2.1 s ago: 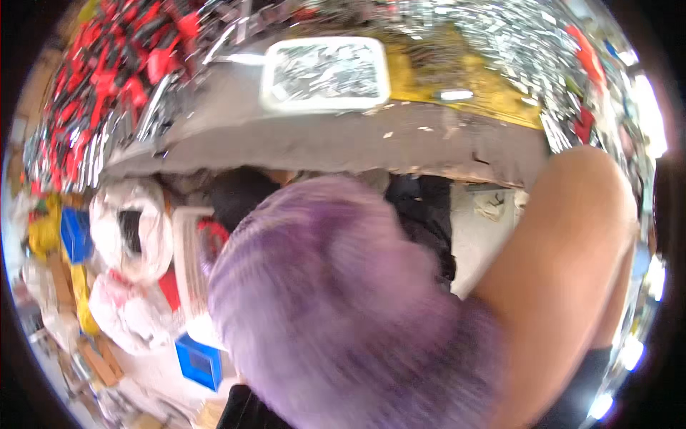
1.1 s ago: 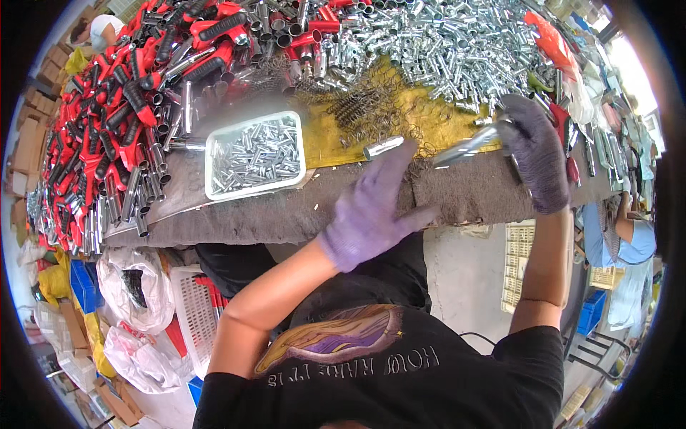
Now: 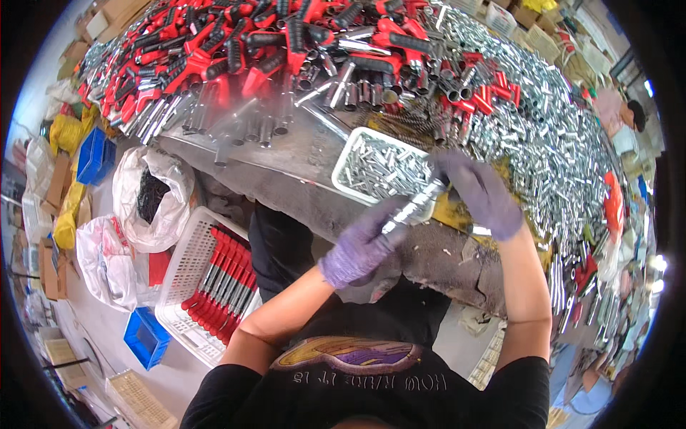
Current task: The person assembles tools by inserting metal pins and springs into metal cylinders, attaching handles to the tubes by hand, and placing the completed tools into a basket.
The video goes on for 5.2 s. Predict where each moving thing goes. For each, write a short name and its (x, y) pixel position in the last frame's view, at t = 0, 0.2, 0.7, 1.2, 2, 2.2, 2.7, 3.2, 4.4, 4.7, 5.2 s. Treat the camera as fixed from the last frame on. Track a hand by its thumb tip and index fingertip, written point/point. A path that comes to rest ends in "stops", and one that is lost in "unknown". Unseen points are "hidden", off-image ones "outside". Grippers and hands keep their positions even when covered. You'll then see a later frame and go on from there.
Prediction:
metal tool barrel with red sleeve: (407, 210) (356, 184) (323, 168) (346, 252) (355, 257) (352, 258) (338, 256) (352, 257) (367, 274) (373, 288) (370, 288)
chrome outer tube: hidden hidden (355, 65) (382, 188) (371, 237) (366, 238) (350, 236) (363, 241) hidden hidden hidden
small metal pin: hidden hidden hidden hidden hidden hidden (389, 162) (361, 261) (378, 266) hidden hidden
left hand: (405, 238)/(405, 206) (356, 203)/(346, 175) (313, 171)/(322, 160) (342, 226)/(358, 227) (356, 269)/(368, 257) (348, 270)/(359, 263) (334, 267)/(346, 258) (354, 271)/(361, 259) (372, 283)/(373, 259) (375, 306)/(375, 276) (372, 311)/(379, 276)
right hand: (442, 176)/(430, 169) (370, 88)/(372, 85) (341, 85)/(344, 68) (398, 135)/(399, 121) (416, 169)/(417, 162) (399, 175)/(393, 173) (394, 178)/(389, 170) (373, 263)/(372, 249) (385, 267)/(382, 253) (396, 293)/(393, 268) (382, 279)/(387, 263)

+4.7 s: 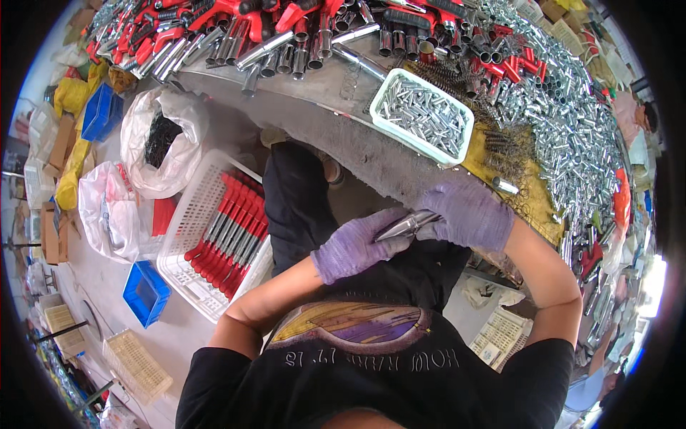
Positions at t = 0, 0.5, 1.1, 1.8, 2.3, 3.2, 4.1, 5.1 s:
metal tool barrel with red sleeve: (403, 226) (401, 226) (384, 162) (331, 186) (380, 147) (435, 145) (464, 183) (448, 202)
red and black pistol-grip handle: hidden hidden hidden hidden hidden (527, 59) (533, 198) (505, 214)
dark coil spring: hidden hidden hidden hidden (408, 117) (460, 141) hidden hidden
left hand: (406, 245)/(404, 215) (400, 252)/(407, 217) (369, 201)/(374, 192) (331, 205)/(335, 188) (375, 178)/(373, 146) (427, 173)/(432, 142) (441, 199)/(443, 172) (432, 213)/(434, 190)
right hand: (427, 234)/(425, 206) (417, 214)/(420, 200) (397, 150)/(398, 112) (364, 99)/(362, 94) (426, 113)/(410, 99) (528, 70)/(513, 31) (517, 206)/(518, 183) (492, 228)/(495, 200)

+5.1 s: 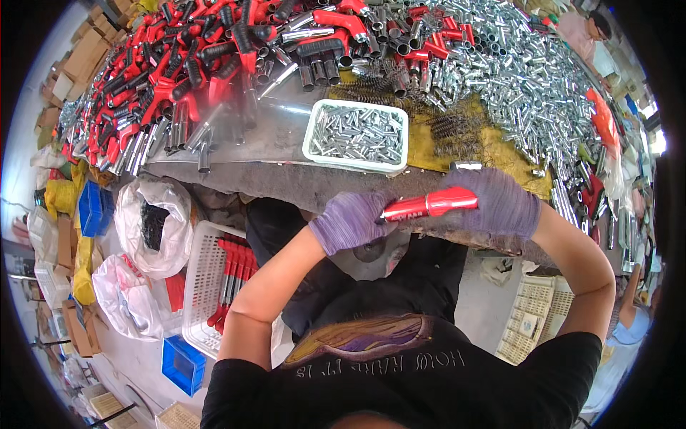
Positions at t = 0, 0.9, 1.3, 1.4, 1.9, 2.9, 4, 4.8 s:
metal tool barrel with red sleeve: (401, 210) (409, 198) (413, 213) (418, 222) (426, 221) (422, 212) (428, 197) (431, 200)
red and black pistol-grip handle: (459, 201) (478, 204) (471, 238) (478, 245) (481, 246) (476, 219) (483, 207) (486, 213)
left hand: (393, 224)/(389, 201) (392, 211)/(387, 194) (389, 217)/(397, 196) (387, 223)/(398, 202) (400, 226)/(402, 207) (412, 222)/(411, 203) (413, 205)/(413, 187) (409, 204)/(408, 188)
right hand: (448, 220)/(445, 191) (460, 195)/(460, 192) (465, 218)/(458, 216) (470, 235)/(462, 228) (482, 260)/(474, 229) (489, 231)/(467, 223) (471, 222)/(469, 191) (475, 219)/(471, 199)

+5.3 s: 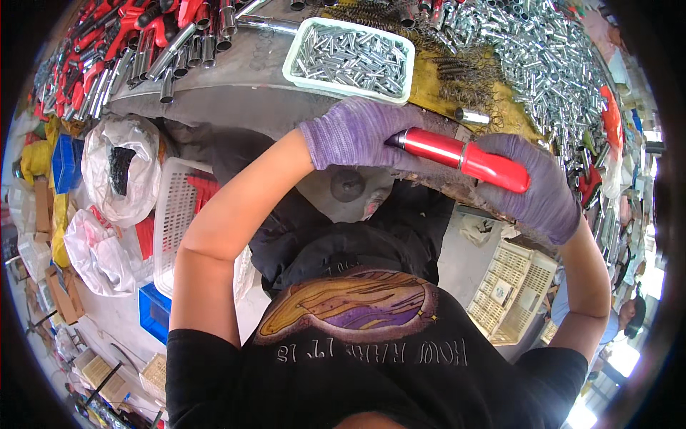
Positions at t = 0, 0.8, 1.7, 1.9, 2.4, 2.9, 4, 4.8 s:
metal tool barrel with red sleeve: (429, 146) (428, 140) (511, 320) (470, 296) (433, 278) (478, 268) (495, 195) (506, 195)
red and black pistol-grip handle: (498, 171) (497, 157) (540, 317) (492, 291) (451, 275) (505, 263) (537, 234) (542, 226)
left hand: (415, 170)/(419, 135) (407, 150)/(402, 129) (340, 193)/(356, 180) (255, 103)/(270, 92) (375, 116)/(378, 114) (444, 216)/(440, 212) (463, 183)/(464, 169) (482, 193)/(480, 171)
right hand: (481, 194)/(483, 150) (485, 166)/(488, 129) (511, 311)/(507, 315) (464, 291)/(464, 297) (423, 279)/(423, 285) (467, 269)/(466, 268) (534, 232)/(548, 214) (529, 234)/(538, 207)

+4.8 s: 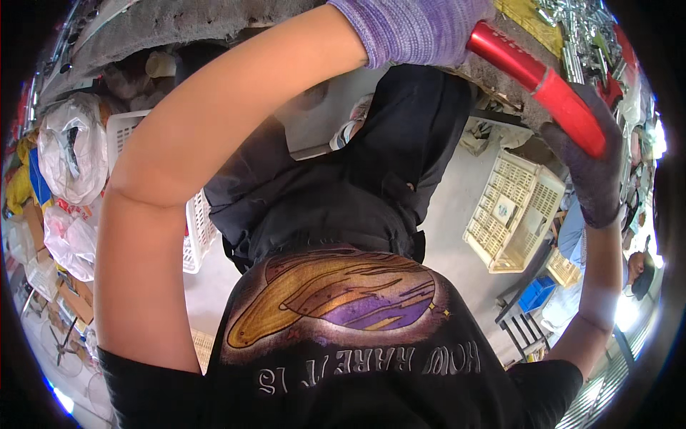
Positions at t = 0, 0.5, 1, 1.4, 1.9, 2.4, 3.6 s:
metal tool barrel with red sleeve: (504, 56) (468, 100) (480, 92) (519, 60) (483, 90) (448, 82) outside
red and black pistol-grip handle: (571, 115) (508, 188) (513, 146) (607, 83) (645, 134) hidden hidden
dark coil spring: hidden hidden hidden hidden (556, 110) (531, 113) hidden
left hand: (460, 52)/(451, 20) (428, 72)/(448, 53) (431, 77)/(451, 58) (465, 62)/(473, 38) (477, 150)/(482, 92) (444, 147)/(451, 60) unknown
right hand: (550, 126)/(561, 84) (517, 128)/(494, 180) (485, 156)/(490, 160) (564, 98)/(573, 72) (605, 173)/(623, 93) unknown

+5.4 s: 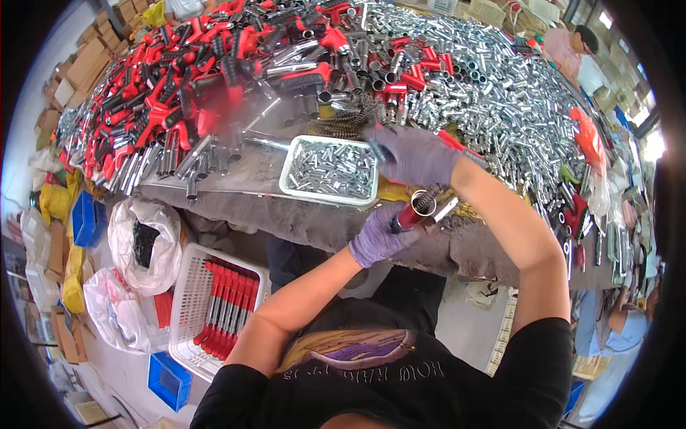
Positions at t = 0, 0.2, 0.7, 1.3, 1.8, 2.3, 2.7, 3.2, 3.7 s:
metal tool barrel with red sleeve: (413, 212) (415, 214) (414, 209) (428, 214) (444, 230) (447, 231) (449, 232) (446, 240) (449, 227)
red and black pistol-grip handle: (452, 143) (452, 143) (403, 153) (458, 150) stops
red and black pistol-grip handle: hidden hidden hidden (571, 156) (504, 226) (508, 222) stops
dark coil spring: (424, 202) (428, 203) (428, 197) (447, 206) hidden hidden hidden hidden hidden
left hand: (421, 234)/(417, 217) (422, 234)/(419, 216) (422, 232)/(416, 213) (422, 238)/(421, 218) (430, 247)/(431, 224) (434, 247)/(429, 224) (435, 251)/(433, 228) (431, 253)/(427, 224) (428, 239)/(428, 214)
right hand: (382, 158)/(375, 130) (369, 131)/(385, 114) (392, 121)/(398, 114) (565, 175)/(563, 121) (505, 237)/(495, 211) (501, 238)/(499, 215) (503, 237)/(502, 216) (497, 247)/(497, 224) (498, 238)/(501, 217)

